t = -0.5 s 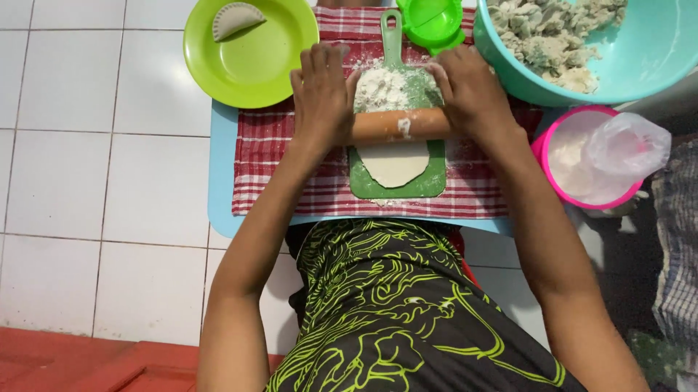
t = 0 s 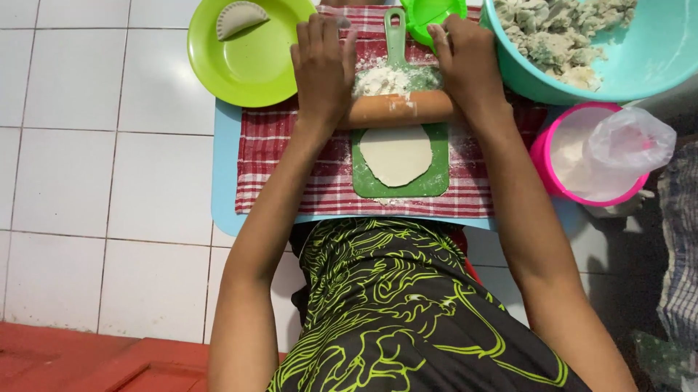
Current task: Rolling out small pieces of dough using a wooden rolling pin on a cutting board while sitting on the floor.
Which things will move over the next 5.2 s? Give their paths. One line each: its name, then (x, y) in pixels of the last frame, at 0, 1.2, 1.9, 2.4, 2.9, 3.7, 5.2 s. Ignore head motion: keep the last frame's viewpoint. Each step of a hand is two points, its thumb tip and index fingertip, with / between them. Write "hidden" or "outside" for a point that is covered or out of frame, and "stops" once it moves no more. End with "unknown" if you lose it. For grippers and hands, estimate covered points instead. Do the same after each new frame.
wooden rolling pin: (399, 108) (402, 190) (401, 132) (398, 104) (399, 147) (404, 192) (400, 142)
left hand: (350, 33)/(344, 25) (383, 207)/(362, 181) (365, 87)/(339, 69) (348, 35)/(344, 10) (377, 130)/(352, 130) (382, 209)/(366, 188) (378, 123)/(355, 97)
right hand: (433, 27)/(446, 41) (418, 207)/(437, 169) (432, 89)/(441, 75) (428, 31)/(431, 36) (420, 122)/(423, 93) (423, 208)/(425, 181) (419, 121)/(422, 89)

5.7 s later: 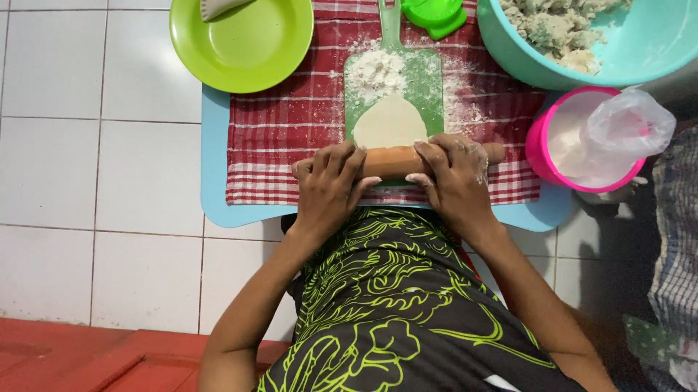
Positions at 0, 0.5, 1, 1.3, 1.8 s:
wooden rolling pin: (397, 161) (398, 160) (390, 106) (390, 90) (396, 146)
left hand: (378, 176)/(366, 147) (377, 173)/(364, 150) (349, 52)/(347, 44) (338, 34)/(344, 8) (375, 149)/(362, 109)
right hand: (408, 175)/(416, 142) (410, 171)/(421, 146) (417, 51)/(423, 31) (423, 14)/(426, 6) (408, 155)/(419, 111)

